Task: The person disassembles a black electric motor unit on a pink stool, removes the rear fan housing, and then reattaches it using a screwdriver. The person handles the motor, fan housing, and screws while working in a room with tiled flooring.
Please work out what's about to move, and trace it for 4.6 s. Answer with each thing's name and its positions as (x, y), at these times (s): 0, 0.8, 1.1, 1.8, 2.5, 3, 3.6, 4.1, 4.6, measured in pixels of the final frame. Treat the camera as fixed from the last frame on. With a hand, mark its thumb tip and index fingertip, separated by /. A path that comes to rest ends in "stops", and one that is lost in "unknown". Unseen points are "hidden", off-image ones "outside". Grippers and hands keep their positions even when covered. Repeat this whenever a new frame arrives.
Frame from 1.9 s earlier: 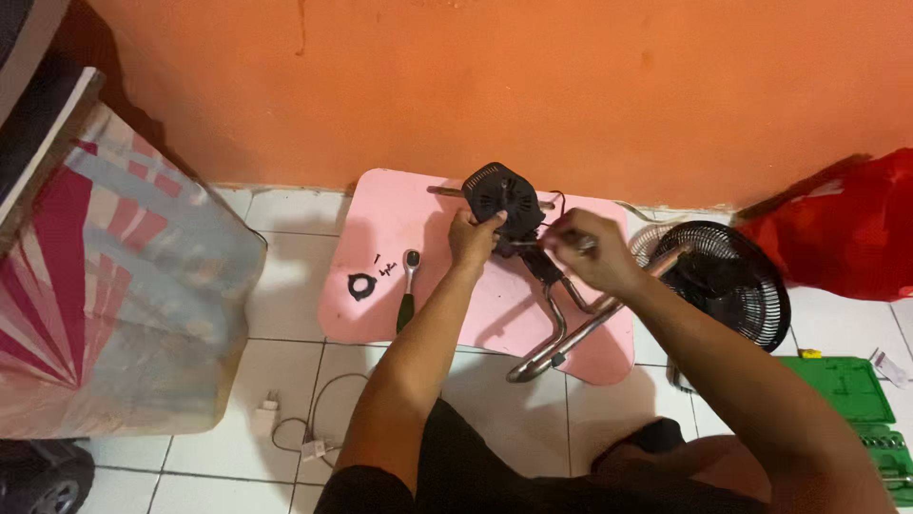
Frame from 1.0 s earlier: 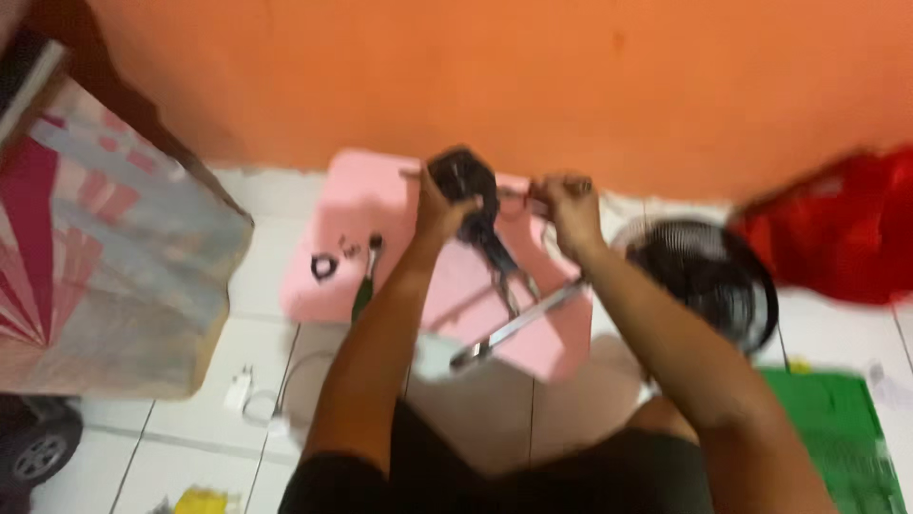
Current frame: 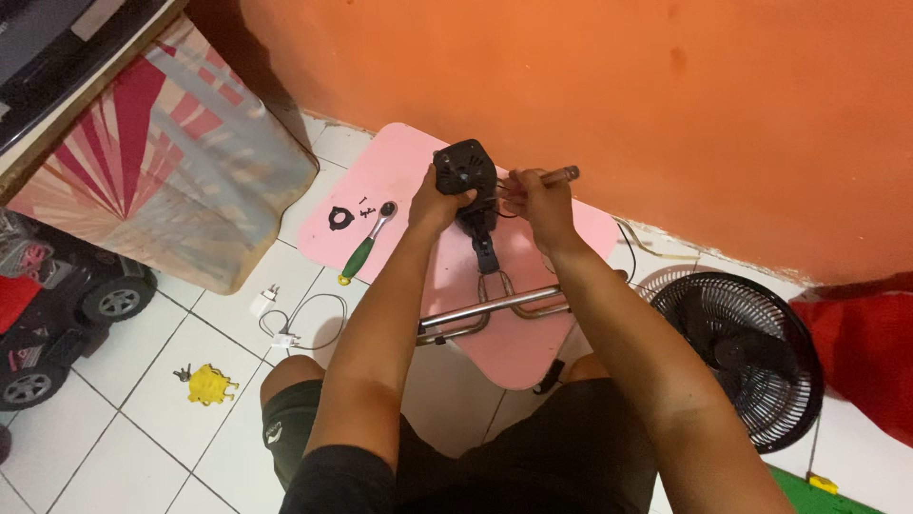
screwdriver with shiny handle: (544, 180) (551, 184) (547, 185) (546, 187) (550, 183) (539, 190) (525, 197) (529, 195) (544, 192)
left hand: (475, 195)/(448, 163) (473, 194)/(431, 172) (473, 195)/(434, 174) (471, 198)/(436, 180) (468, 196)/(430, 177) stops
right hand: (524, 171)/(514, 177) (538, 160)/(524, 176) (518, 184)/(513, 188) (517, 182)/(510, 189) (522, 172)/(515, 184) (512, 187)/(512, 193) (496, 202)/(490, 206) (504, 194)/(494, 194) (515, 192)/(516, 192)

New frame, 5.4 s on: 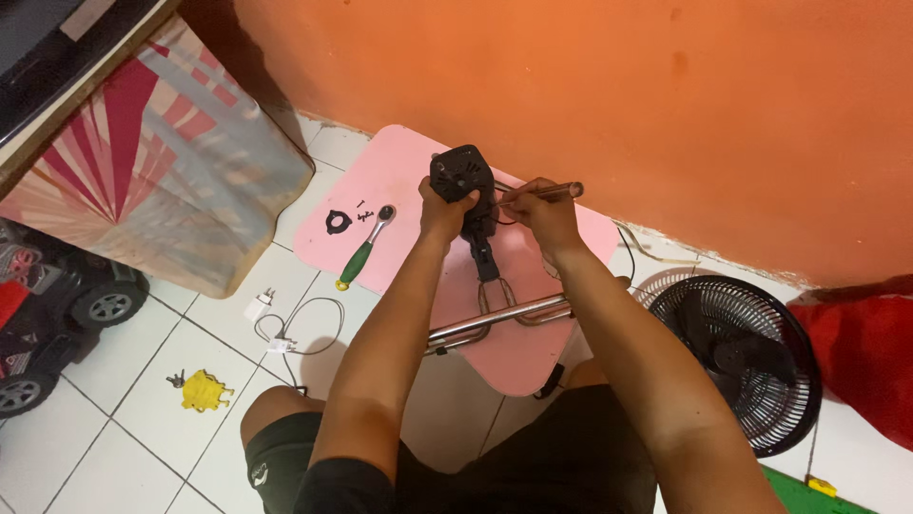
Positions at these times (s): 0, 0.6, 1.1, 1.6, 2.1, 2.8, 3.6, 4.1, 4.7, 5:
screwdriver with shiny handle: (546, 194) (542, 175) (536, 179) (485, 183) (458, 178) (515, 185) (505, 197) (504, 194) (503, 181) (504, 179)
left hand: (476, 194)/(434, 177) (480, 191)/(440, 176) (481, 195)/(435, 176) (482, 197)/(438, 176) (475, 194)/(435, 180) (477, 195)/(435, 180) (479, 198)/(442, 179) (479, 196)/(439, 180) (461, 194)/(453, 212) (460, 203)/(457, 211)
right hand: (516, 195)/(514, 198) (519, 178)/(513, 185) (509, 185)/(508, 192) (474, 198)/(484, 197) (455, 197)/(475, 188) (495, 201)/(501, 205) (494, 208)/(493, 210) (492, 206)/(494, 208) (485, 196)/(493, 207) (488, 195)/(494, 203)

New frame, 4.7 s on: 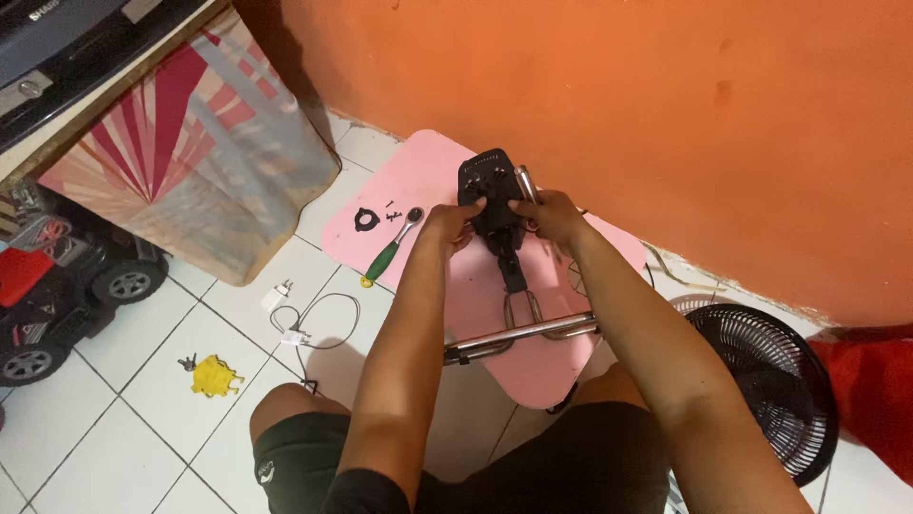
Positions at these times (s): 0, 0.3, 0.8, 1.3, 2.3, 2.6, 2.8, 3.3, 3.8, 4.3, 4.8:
screwdriver with shiny handle: (531, 193) (531, 190) (528, 189) (537, 206) (533, 211) stops
left hand: (485, 202)/(474, 219) (483, 210)/(479, 219) (476, 207)/(477, 219) (475, 202)/(477, 207) (471, 207)/(460, 185) (478, 209)/(443, 171) (496, 207)/(484, 180) (500, 207)/(460, 165) (502, 209)/(462, 171) stops
right hand: (511, 205)/(518, 217) (514, 205)/(519, 214) (512, 201)/(517, 207) (525, 226)/(532, 222) (522, 231)/(526, 231) (518, 232)/(523, 231) stops

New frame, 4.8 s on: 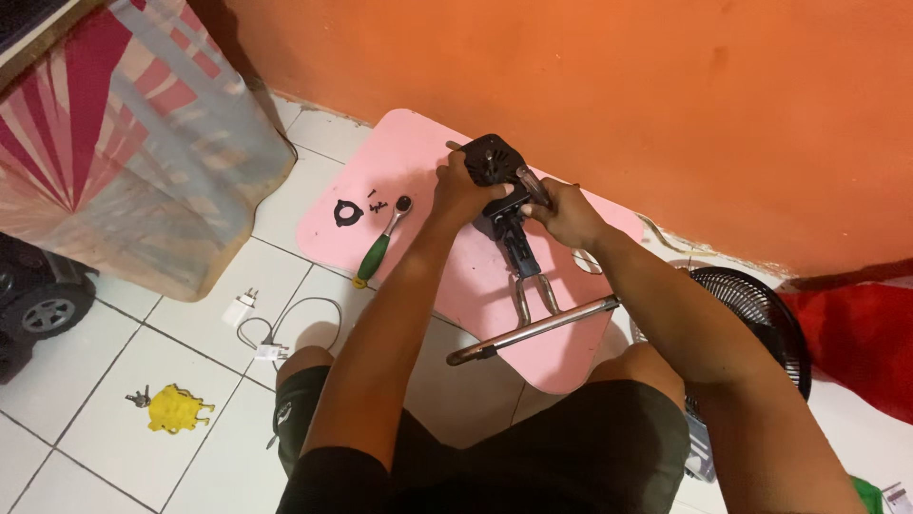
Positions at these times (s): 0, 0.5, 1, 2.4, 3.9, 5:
left hand: (507, 193)/(463, 153) (498, 187)/(463, 155) (505, 190)/(462, 157) (506, 216)/(468, 158) (505, 219)/(475, 165) (508, 201)/(455, 147)

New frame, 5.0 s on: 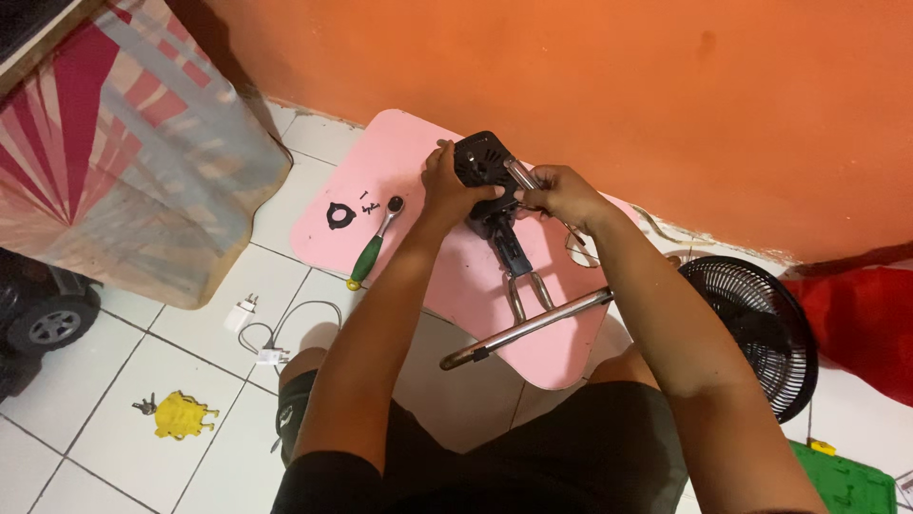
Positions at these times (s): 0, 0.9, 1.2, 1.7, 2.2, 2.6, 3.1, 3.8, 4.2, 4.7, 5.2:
screwdriver with shiny handle: (529, 183) (533, 192) (530, 192) (527, 191) (523, 192) (521, 192) (518, 190) (512, 191) (513, 192) (519, 190) (525, 185)
right hand: (518, 195)/(523, 195) (525, 215)/(527, 204) (519, 215)/(523, 207) (516, 215)/(519, 205) (513, 212)/(514, 202) (512, 212)/(512, 201) (509, 210)/(514, 198) (522, 207)/(516, 199) (515, 206)/(511, 198) (513, 209)/(519, 200) (521, 203)/(516, 199)

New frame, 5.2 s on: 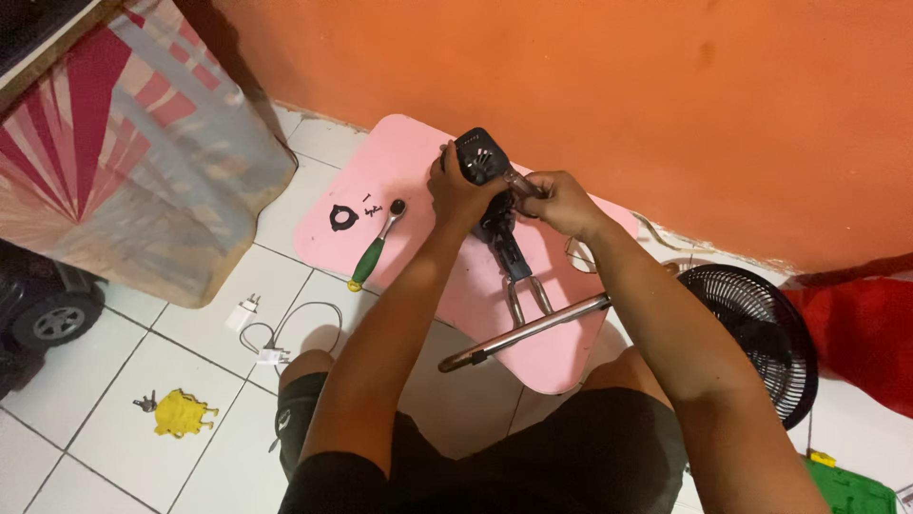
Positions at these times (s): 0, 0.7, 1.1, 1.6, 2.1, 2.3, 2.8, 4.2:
left hand: (508, 183)/(446, 142) (507, 179)/(445, 142) (509, 178)/(445, 143) (507, 182)/(452, 143) (509, 190)/(456, 153) (507, 191)/(463, 157) (510, 182)/(455, 153) (509, 189)/(446, 147)
right hand: (521, 205)/(516, 201) (521, 200)/(514, 193) (511, 223)/(507, 197) (507, 216)/(503, 183) (514, 218)/(508, 187) (514, 216)/(507, 190) (509, 216)/(508, 192) (524, 212)/(523, 188)

